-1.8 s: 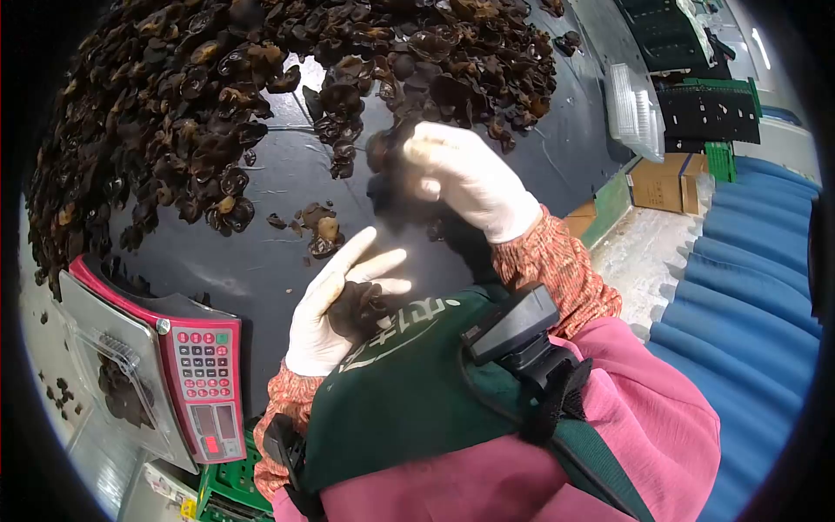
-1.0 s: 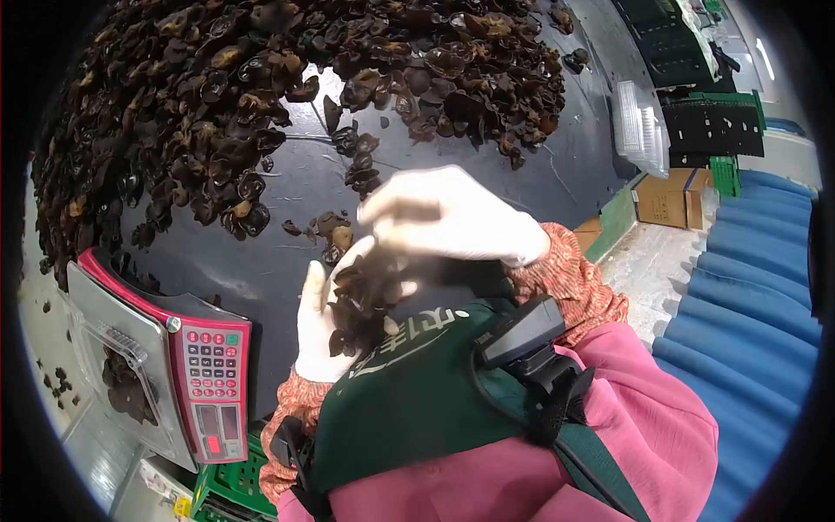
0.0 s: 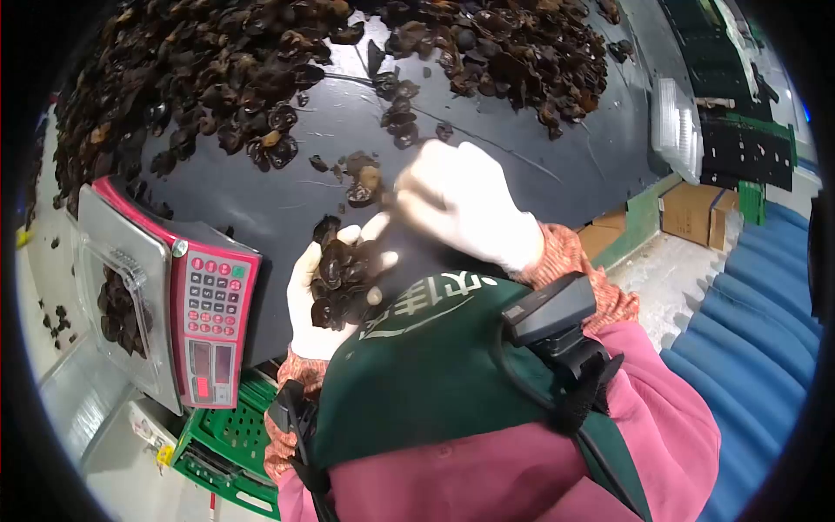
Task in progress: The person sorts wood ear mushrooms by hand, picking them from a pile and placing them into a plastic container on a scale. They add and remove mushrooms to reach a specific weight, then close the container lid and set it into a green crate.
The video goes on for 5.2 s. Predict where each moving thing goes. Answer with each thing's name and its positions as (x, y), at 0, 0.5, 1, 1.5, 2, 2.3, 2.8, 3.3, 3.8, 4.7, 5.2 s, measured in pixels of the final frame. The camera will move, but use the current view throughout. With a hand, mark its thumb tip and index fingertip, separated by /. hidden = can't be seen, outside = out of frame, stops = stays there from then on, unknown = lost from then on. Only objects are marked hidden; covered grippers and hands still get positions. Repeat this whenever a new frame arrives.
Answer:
handful of wood ear mushrooms: (341, 275) (108, 345) (112, 333) (112, 333) hidden hidden hidden hidden hidden hidden hidden
handful of wood ear mushrooms: hidden hidden hidden hidden hidden hidden hidden (371, 250) (356, 264) (391, 253) (393, 264)
left hand: (310, 241)/(353, 229) (83, 320)/(86, 273) (81, 376)/(69, 355) (102, 385)/(84, 369) (289, 244)/(284, 210) (308, 231)/(301, 195) (325, 232)/(323, 193) (340, 207)/(391, 209) (342, 226)/(375, 245) (348, 191)/(407, 202) (369, 220)/(406, 230)
right hand: (407, 202)/(415, 195) (440, 182)/(424, 168) (453, 173)/(435, 163) (440, 184)/(425, 170) (388, 271)/(378, 261) (369, 227)/(351, 202) (415, 134)/(419, 120) (423, 191)/(416, 170) (395, 101)/(400, 85) (471, 170)/(459, 158) (549, 101)/(544, 102)

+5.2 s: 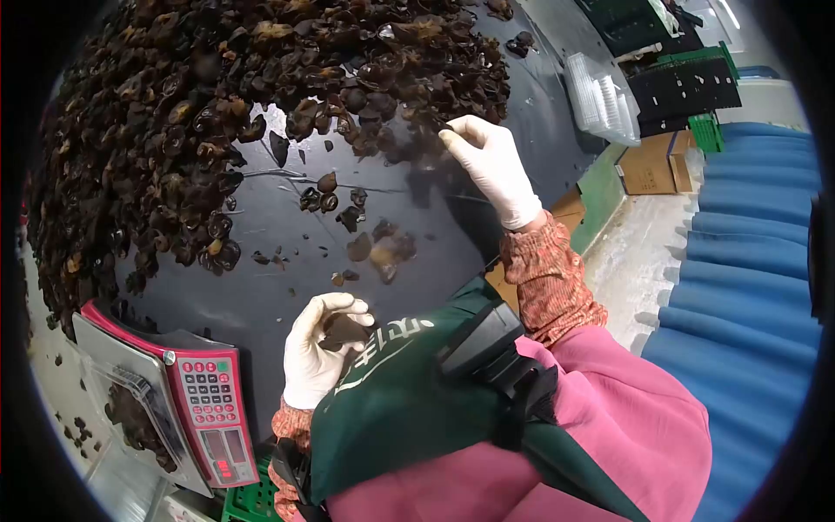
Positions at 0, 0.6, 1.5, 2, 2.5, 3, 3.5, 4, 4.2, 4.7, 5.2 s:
handful of wood ear mushrooms: (342, 331) (353, 324) (334, 338) (341, 336) (344, 336) (342, 335) (338, 332) (317, 350) (319, 345) (285, 354) (127, 416)
left hand: (310, 300)/(344, 300) (297, 283)/(354, 275) (302, 311)/(334, 302) (314, 308)/(345, 292) (319, 309)/(349, 290) (317, 309)/(349, 288) (310, 318)/(332, 296) (287, 339)/(304, 314) (289, 332)/(312, 309) (250, 349)/(266, 322) (126, 432)/(104, 423)
right hand: (443, 135)/(441, 136) (386, 267)/(378, 254) (387, 187)/(373, 179) (422, 178)/(411, 164) (404, 234)/(399, 235) (397, 237)/(398, 225) (441, 228)/(421, 212) (374, 222)/(380, 217) (385, 237)/(382, 239) (333, 264)/(325, 258) (356, 239)/(344, 234)

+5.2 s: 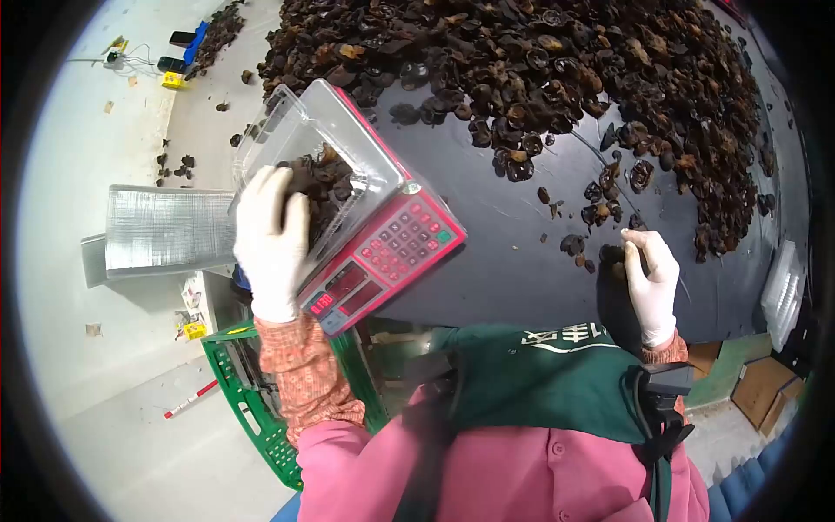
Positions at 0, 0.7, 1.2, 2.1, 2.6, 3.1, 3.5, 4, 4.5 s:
handful of wood ear mushrooms: (305, 187) (299, 212) hidden hidden hidden hidden hidden hidden hidden
left hand: (290, 195)/(274, 168) (202, 259)/(206, 236) (261, 274)/(263, 234) (384, 262)/(393, 224) (439, 246)/(447, 210) (390, 309)/(397, 289) (365, 302)/(375, 281) (371, 294)/(380, 270) (352, 293)/(366, 277)
right hand: (629, 246)/(626, 236) (538, 302)/(525, 286) (586, 217)/(604, 185) (625, 195)/(645, 173) (684, 359)/(688, 362) (575, 188)/(552, 172) (447, 119)/(428, 93) (461, 95)/(454, 94) (429, 53)/(429, 59)

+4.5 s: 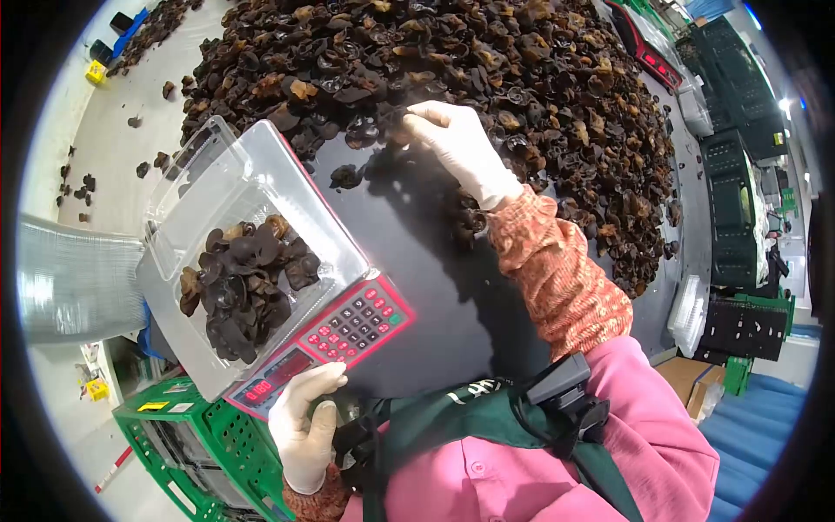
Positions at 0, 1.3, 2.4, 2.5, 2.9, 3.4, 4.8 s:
clear plastic clamshell container: (248, 271) (248, 271) (244, 283) (247, 278) (238, 297) (171, 465) hidden
left hand: (331, 399)/(338, 376) (218, 410)/(225, 390) (215, 380)/(256, 383) (229, 376)/(258, 379) (235, 394)/(260, 394) (214, 515)/(220, 513) unknown
right hand: (406, 119)/(400, 124) (401, 176)/(396, 160) (314, 266)/(325, 240) (323, 270)/(330, 263) (315, 291)/(320, 283) (265, 432)/(236, 415) (585, 275)/(567, 263)

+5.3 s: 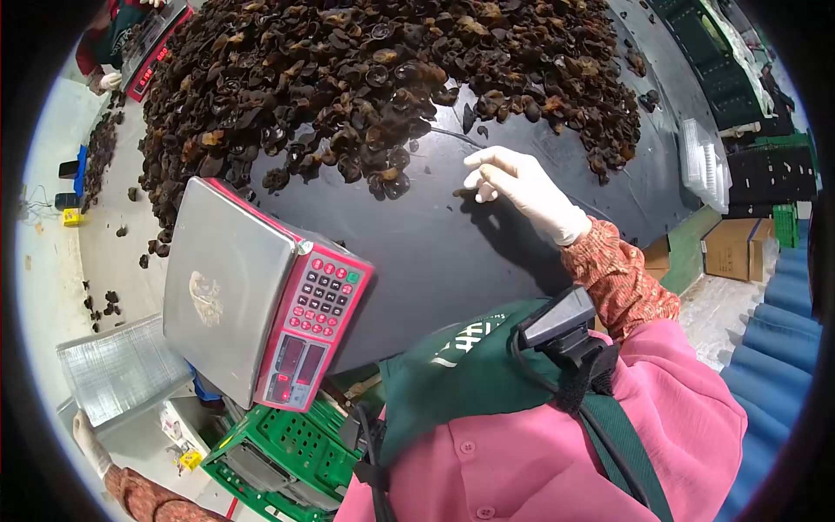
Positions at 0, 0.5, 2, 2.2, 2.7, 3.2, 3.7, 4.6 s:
clear plastic clamshell container: hidden (122, 381) (215, 274) (223, 272) stops
handful of wood ear mushrooms: hidden hidden hidden hidden hidden hidden (437, 223) (484, 235)
left hand: (78, 407)/(84, 410) (75, 417)/(81, 412) (273, 342)/(250, 328) (373, 288)/(381, 269) (438, 263)/(432, 245) (449, 225)/(443, 207) (422, 226)/(434, 214) (476, 224)/(488, 216)
right hand: (484, 172)/(467, 169) (455, 155)/(440, 155) (547, 153)/(542, 140) (487, 158)/(478, 141) (578, 234)/(574, 224) (556, 216)/(549, 202) (530, 203)/(527, 199) (520, 210)/(542, 180)

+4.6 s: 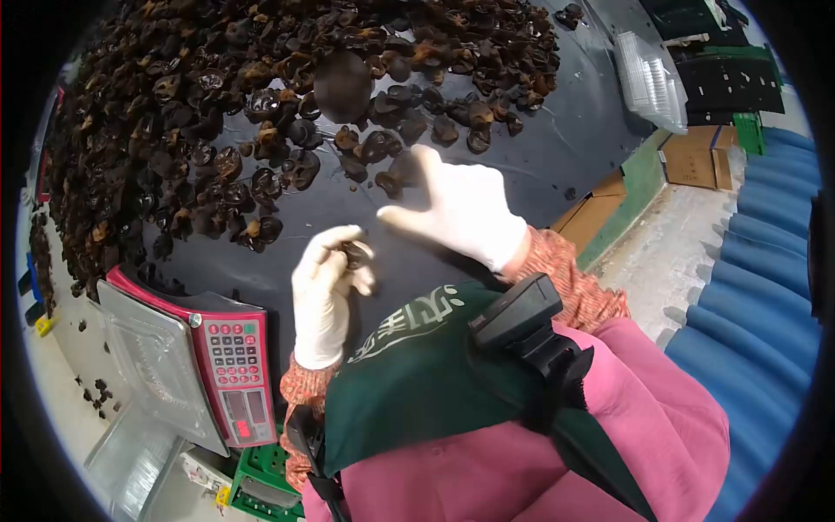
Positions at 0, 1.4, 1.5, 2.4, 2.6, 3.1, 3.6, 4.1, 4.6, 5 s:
handful of wood ear mushrooms: (352, 257) (354, 288) (352, 286) (348, 283) (348, 281) (331, 285) (311, 314) (307, 327) (306, 319) (303, 325)
left hand: (337, 249)/(355, 229) (310, 249)/(364, 243) (321, 250)/(363, 253) (294, 239)/(355, 221) (311, 242)/(360, 234) (270, 248)/(334, 231) (280, 289)/(309, 280) (284, 304)/(308, 276) (271, 300)/(305, 274) (257, 290)/(287, 271)
right hand: (394, 208)/(420, 157) (361, 260)/(341, 230) (374, 174)/(360, 144) (350, 195)/(353, 191) (335, 173)/(331, 157) (317, 269)/(308, 254) (277, 190)/(281, 182) (270, 242)/(262, 228) (240, 217)/(239, 197) (273, 312)/(250, 287)

